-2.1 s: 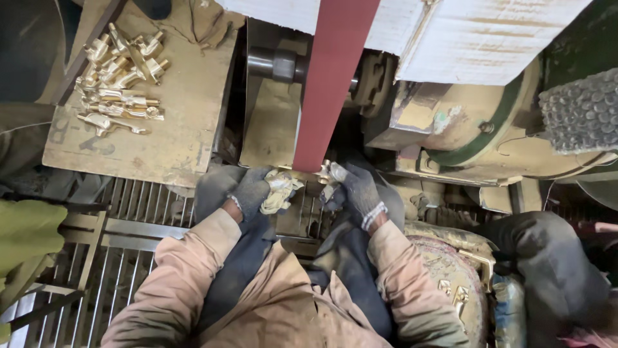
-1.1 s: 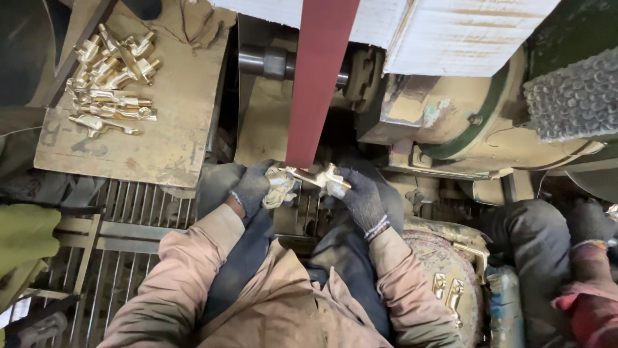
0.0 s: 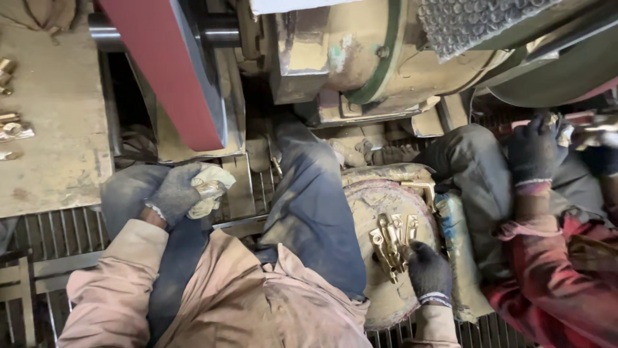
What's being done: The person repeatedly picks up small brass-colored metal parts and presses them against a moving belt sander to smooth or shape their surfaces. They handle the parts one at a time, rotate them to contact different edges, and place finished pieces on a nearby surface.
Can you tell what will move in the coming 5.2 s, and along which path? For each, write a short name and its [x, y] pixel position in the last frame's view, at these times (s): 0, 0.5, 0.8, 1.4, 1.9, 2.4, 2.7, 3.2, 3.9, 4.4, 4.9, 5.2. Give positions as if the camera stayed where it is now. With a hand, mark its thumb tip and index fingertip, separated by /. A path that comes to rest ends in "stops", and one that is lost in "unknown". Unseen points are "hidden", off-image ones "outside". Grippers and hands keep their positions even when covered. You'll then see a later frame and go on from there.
brass metal part: [390, 244] [355, 256] stops
brass metal part: outside outside outside outside outside outside [4, 170] [132, 211] [250, 204] [236, 158] [227, 147] [225, 143]
crumpled yellowish rag: [210, 189] [165, 176] [6, 177] outside hidden hidden hidden [78, 232] [197, 225] [200, 183] [201, 171] [203, 173]
left hand: [220, 189]/[222, 178] [174, 170]/[166, 154] [23, 166]/outside outside outside outside outside [82, 220]/[73, 205] [207, 227]/[197, 198] [220, 182]/[214, 158] [219, 162]/[210, 141] [220, 164]/[219, 151]
right hand: [412, 254]/[413, 244] [312, 182]/[311, 174] [285, 175]/[287, 168] [283, 165]/[284, 156] [280, 160]/[280, 148] [276, 159]/[274, 142] [279, 160]/[276, 142] [258, 193]/[255, 168] [274, 208]/[277, 186] [263, 164]/[269, 140] [247, 145]/[250, 124] [239, 139]/[239, 120]

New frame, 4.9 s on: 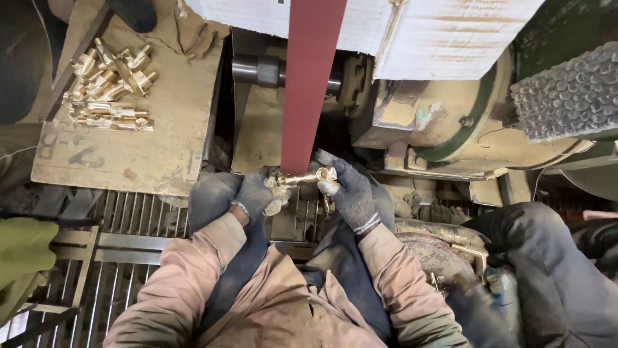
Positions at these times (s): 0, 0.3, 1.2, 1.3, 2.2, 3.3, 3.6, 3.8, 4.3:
brass metal part: [301, 179] [301, 175] [295, 177] [295, 176] [305, 217] [279, 174] stops
crumpled yellowish rag: [276, 195] [277, 197] [279, 202] [279, 202] [258, 231] [249, 187] [254, 185] [258, 183] [256, 188]
left hand: [293, 190]/[290, 171] [293, 193]/[295, 181] [293, 195]/[300, 185] [293, 190]/[300, 184] [276, 230]/[281, 205] [264, 176]/[267, 154] [268, 166]/[269, 155] [270, 164]/[273, 156] [265, 172]/[273, 154]
right hand: [322, 181]/[328, 164] [317, 175]/[320, 159] [309, 141]/[306, 138] [307, 139]/[304, 137] [329, 227]/[330, 200] [309, 184]/[307, 172] [309, 170]/[303, 169] [309, 165]/[301, 167] [311, 174]/[304, 167]

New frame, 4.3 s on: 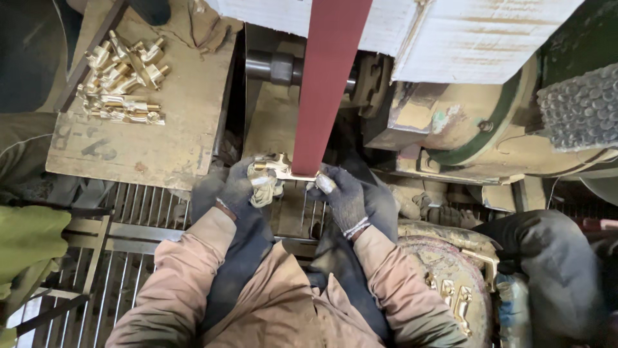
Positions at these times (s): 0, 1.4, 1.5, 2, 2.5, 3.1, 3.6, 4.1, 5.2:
brass metal part: [288, 171] [289, 174] [286, 175] [287, 168] [292, 191] [317, 233] [315, 278] [319, 244] [313, 178]
crumpled yellowish rag: [265, 188] [263, 191] [262, 192] [269, 186] [266, 215] [280, 254] [279, 262] [272, 256] [275, 195]
left hand: [275, 172]/[283, 153] [274, 166]/[281, 165] [270, 173]/[278, 162] [278, 167]/[283, 161] [273, 202]/[280, 188] [292, 265]/[300, 230] [290, 244]/[304, 234] [283, 254]/[294, 225] [288, 177]/[291, 170]
right hand: [321, 174]/[314, 167] [317, 183]/[313, 177] [318, 185]/[313, 175] [319, 165]/[310, 168] [329, 192]/[323, 183] [332, 241]/[328, 212] [316, 260]/[301, 261] [335, 262]/[335, 233] [325, 182]/[326, 165]

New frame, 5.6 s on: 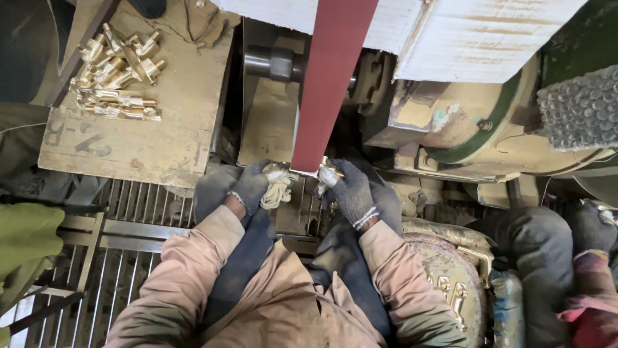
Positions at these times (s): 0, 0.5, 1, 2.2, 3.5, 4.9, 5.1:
brass metal part: [311, 173] [308, 172] [308, 172] [311, 182] [322, 180] [306, 228] [316, 227]
crumpled yellowish rag: [276, 189] [278, 187] [276, 190] [279, 202] [285, 194] [276, 218] [272, 215]
left hand: [290, 169]/[294, 163] [288, 160]/[294, 162] [288, 167]/[292, 164] [288, 185]/[294, 184] [297, 174]/[302, 165] [286, 210]/[298, 194] [281, 206]/[295, 191]
right hand: [325, 171]/[322, 165] [321, 162]/[319, 169] [327, 167]/[323, 163] [338, 176]/[330, 179] [340, 185]/[337, 173] [325, 248]/[311, 229] [335, 259]/[322, 230]

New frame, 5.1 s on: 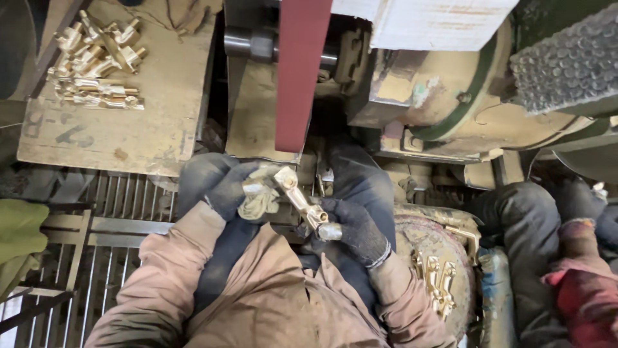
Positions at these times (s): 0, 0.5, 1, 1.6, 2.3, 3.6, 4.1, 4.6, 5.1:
brass metal part: [302, 203] [360, 211] [420, 250] [401, 280] [422, 280] hidden hidden hidden hidden
brass metal part: [106, 102] [106, 102] [106, 102] [106, 102] [106, 102] [113, 94] [141, 119] [182, 171] [301, 211]
crumpled yellowish rag: [259, 195] [266, 192] [262, 194] [260, 194] [181, 189] hidden hidden [140, 178] [256, 214]
left hand: [267, 186]/[281, 171] [274, 182]/[282, 172] [268, 188]/[277, 178] [266, 189]/[271, 177] [200, 190]/[181, 163] [71, 64]/[58, 58] [118, 108]/[108, 94] [152, 181]/[134, 163] [270, 217]/[264, 198]
right hand: [322, 233]/[309, 208] [380, 239]/[359, 216] [430, 272]/[423, 258] [413, 302]/[418, 301] [372, 231]/[373, 214] [377, 196]/[377, 189] [377, 198]/[378, 190] [346, 200]/[344, 185] [311, 221]/[309, 202]

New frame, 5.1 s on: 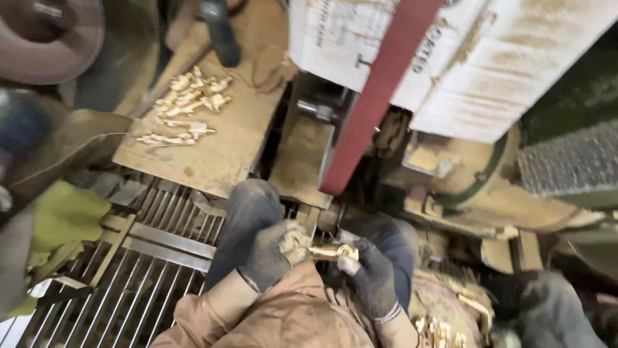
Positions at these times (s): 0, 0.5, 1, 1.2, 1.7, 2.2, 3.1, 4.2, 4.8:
brass metal part: [328, 251] [349, 237] [341, 204] [340, 202] [338, 197] [333, 197] [326, 206] [315, 196] [317, 187]
crumpled yellowish rag: [295, 244] [311, 234] [310, 213] [312, 214] [312, 217] [311, 225] [299, 228] [286, 208] [295, 203]
left hand: [305, 249]/[304, 231] [318, 237]/[322, 230] [328, 213]/[328, 203] [329, 212]/[329, 203] [329, 217]/[330, 208] [329, 220]/[331, 215] [315, 225]/[321, 218] [302, 197]/[309, 180] [307, 188]/[312, 186]
right hand: [340, 259]/[340, 243] [360, 251]/[364, 230] [350, 210]/[358, 195] [348, 207]/[359, 188] [344, 194]/[352, 177] [343, 177]/[344, 168] [349, 191]/[345, 192] [338, 215]/[336, 200] [339, 194]/[333, 194]

